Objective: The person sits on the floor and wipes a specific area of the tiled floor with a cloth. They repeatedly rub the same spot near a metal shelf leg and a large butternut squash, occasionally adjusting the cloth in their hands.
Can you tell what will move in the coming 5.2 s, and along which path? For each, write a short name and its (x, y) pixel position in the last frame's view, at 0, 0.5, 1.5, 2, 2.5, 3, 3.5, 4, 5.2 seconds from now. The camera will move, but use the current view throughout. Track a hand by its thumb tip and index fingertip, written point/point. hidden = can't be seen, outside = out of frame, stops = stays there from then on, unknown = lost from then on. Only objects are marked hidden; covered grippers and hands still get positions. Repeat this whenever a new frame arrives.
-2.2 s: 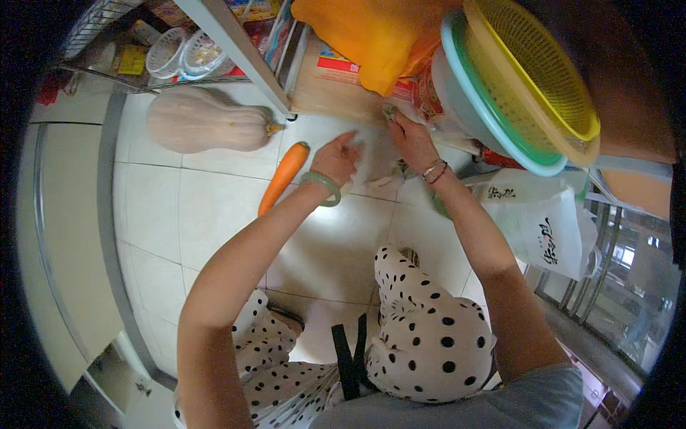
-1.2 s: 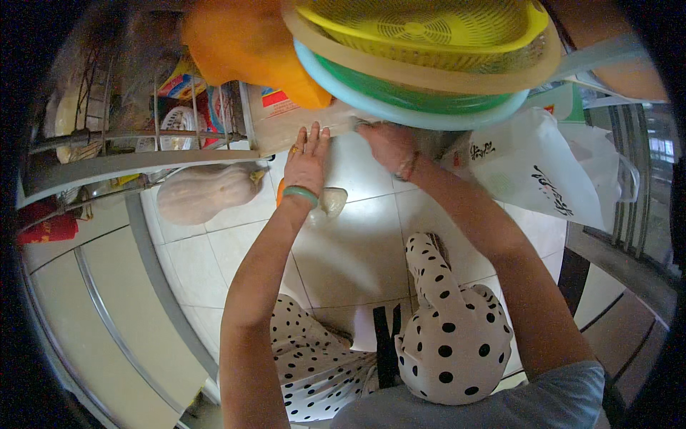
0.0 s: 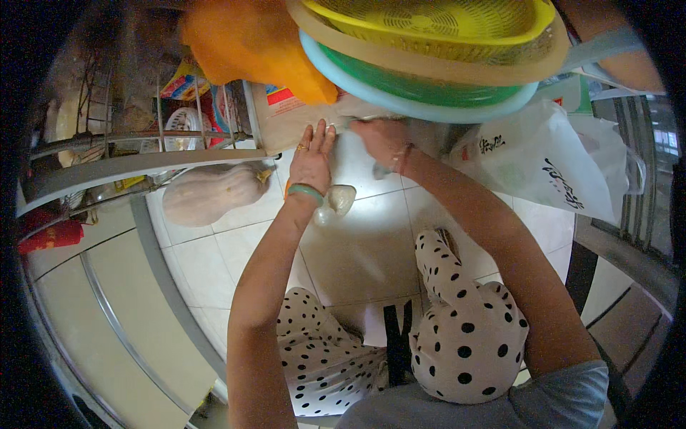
grey-green cleaning cloth: (379, 169) (369, 165) (365, 162) (376, 167) (389, 166) (393, 162) (397, 163) (386, 167) (361, 127)
left hand: (322, 153)/(331, 126) (318, 157)/(329, 128) (318, 160)/(328, 131) (319, 157)/(329, 132) (317, 164)/(327, 135) (313, 166)/(323, 136) (313, 166)/(323, 132) (315, 164)/(320, 123) (325, 161)/(333, 131)

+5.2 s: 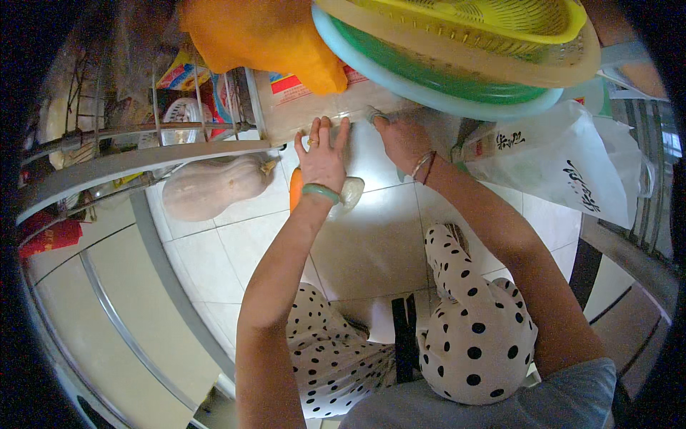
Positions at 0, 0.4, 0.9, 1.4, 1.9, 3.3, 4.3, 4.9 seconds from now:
grey-green cleaning cloth: (375, 116) (367, 111) (353, 114) (443, 167) (427, 165) (366, 144) (362, 167) (377, 178)
left hand: (337, 150)/(346, 120) (340, 147)/(347, 118) (339, 153)/(348, 122) (371, 141)/(383, 110) (371, 138)/(383, 109) (353, 154)/(356, 146) (349, 164)/(329, 138) (350, 165)/(368, 155)
right hand: (384, 127)/(382, 124) (374, 121)/(372, 118) (365, 125)/(364, 121) (438, 121)/(435, 111) (416, 116)/(412, 109) (390, 101)/(376, 104) (377, 151)/(368, 138) (382, 130)/(380, 125)

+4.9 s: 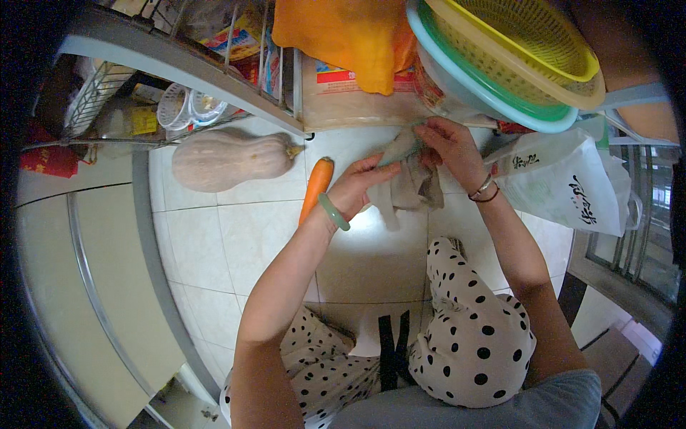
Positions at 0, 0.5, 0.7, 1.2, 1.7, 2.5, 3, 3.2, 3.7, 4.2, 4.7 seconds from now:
grey-green cleaning cloth: (405, 177) (384, 166) (383, 156) (383, 153) (393, 147) (395, 160) (374, 113) (375, 122) (371, 114) (371, 124) (372, 129)
left hand: (385, 159)/(399, 155) (356, 133)/(372, 136) (362, 130)/(366, 131) (381, 139)/(387, 121) (426, 186)/(439, 156) (381, 146)/(384, 143) (354, 125)/(363, 132) (358, 117)/(368, 133) stops
right hand: (420, 133)/(415, 131) (402, 166)/(400, 136) (404, 163)/(403, 134) (407, 161)/(409, 141) (420, 176)/(411, 156) (406, 162)/(410, 139) (392, 123)/(387, 114) (391, 131)/(392, 129) (379, 127)/(381, 125) (374, 130)/(377, 131) (378, 144)/(384, 144)

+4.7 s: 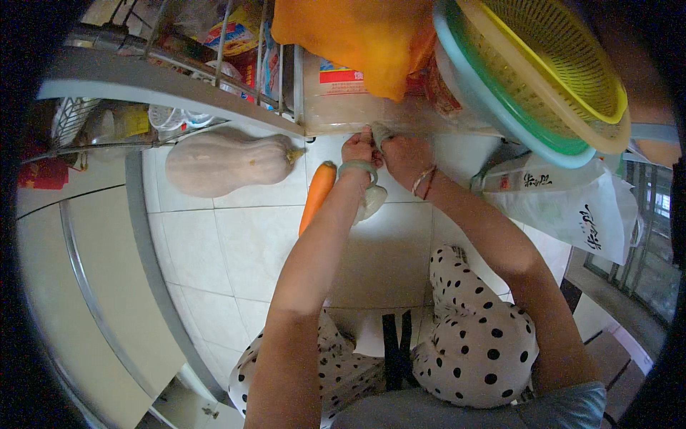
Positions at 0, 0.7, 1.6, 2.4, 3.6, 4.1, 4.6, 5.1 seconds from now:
grey-green cleaning cloth: (379, 134) (376, 109) (384, 104) (387, 119) (381, 122) stops
left hand: (365, 123)/(373, 138) (375, 132)/(380, 139) (381, 133)/(388, 135) (376, 137)/(381, 133) (373, 128)/(379, 139) (379, 136)/(381, 139) stops
right hand: (386, 150)/(391, 150) (379, 126)/(381, 126) (384, 121)/(386, 120) (384, 141)/(389, 139) (398, 132)/(396, 130) (394, 133)/(396, 131) (391, 132)/(391, 128) (390, 129)/(392, 126)

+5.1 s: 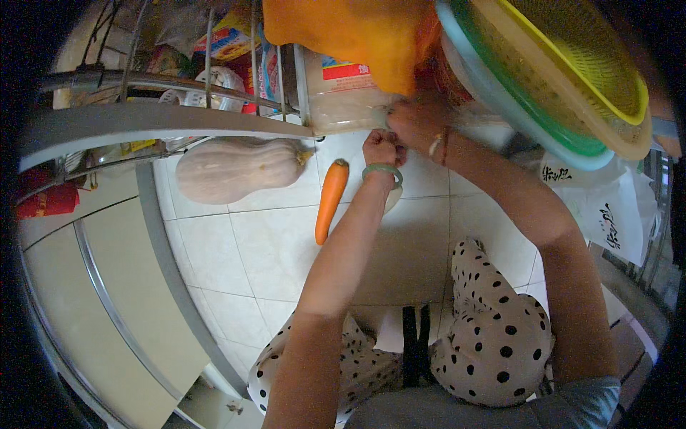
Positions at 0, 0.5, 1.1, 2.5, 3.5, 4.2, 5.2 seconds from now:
grey-green cleaning cloth: (386, 115) (387, 117) (402, 116) (358, 131) (372, 132) (375, 129) (388, 123)
left hand: (393, 133)/(393, 133) (392, 134)/(391, 133) (342, 125)/(363, 137) (337, 118)/(348, 136) (347, 116)/(353, 137) (348, 117)/(357, 136) (359, 119)/(364, 137)
right hand: (400, 122)/(401, 119) (405, 124)/(405, 119) (421, 123)/(419, 118) (378, 142)/(378, 139) (391, 145)/(390, 142) (394, 143)/(394, 142) (400, 143)/(401, 143)

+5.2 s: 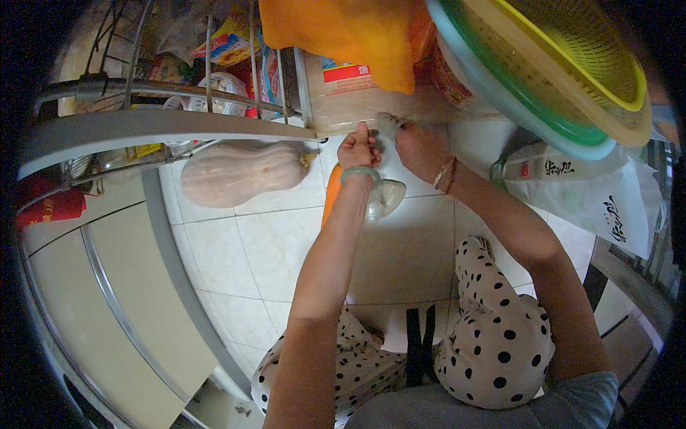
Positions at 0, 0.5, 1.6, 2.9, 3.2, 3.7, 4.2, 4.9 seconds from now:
grey-green cleaning cloth: (389, 123) (374, 129) (375, 132) (375, 131) (390, 129) (410, 137) (366, 125) (410, 160)
left hand: (361, 120)/(366, 138) (358, 123)/(366, 138) (357, 123)/(366, 137) (358, 125)/(365, 137) (359, 125)/(367, 135) (340, 118)/(356, 134) (347, 119)/(354, 136) (349, 116)/(362, 134)
right hand: (402, 142)/(403, 142) (388, 147)/(391, 146) (397, 142)/(399, 143) (393, 141)/(394, 140) (407, 141)/(410, 141) (421, 159)/(422, 156) (374, 147)/(378, 144) (427, 172)/(430, 168)

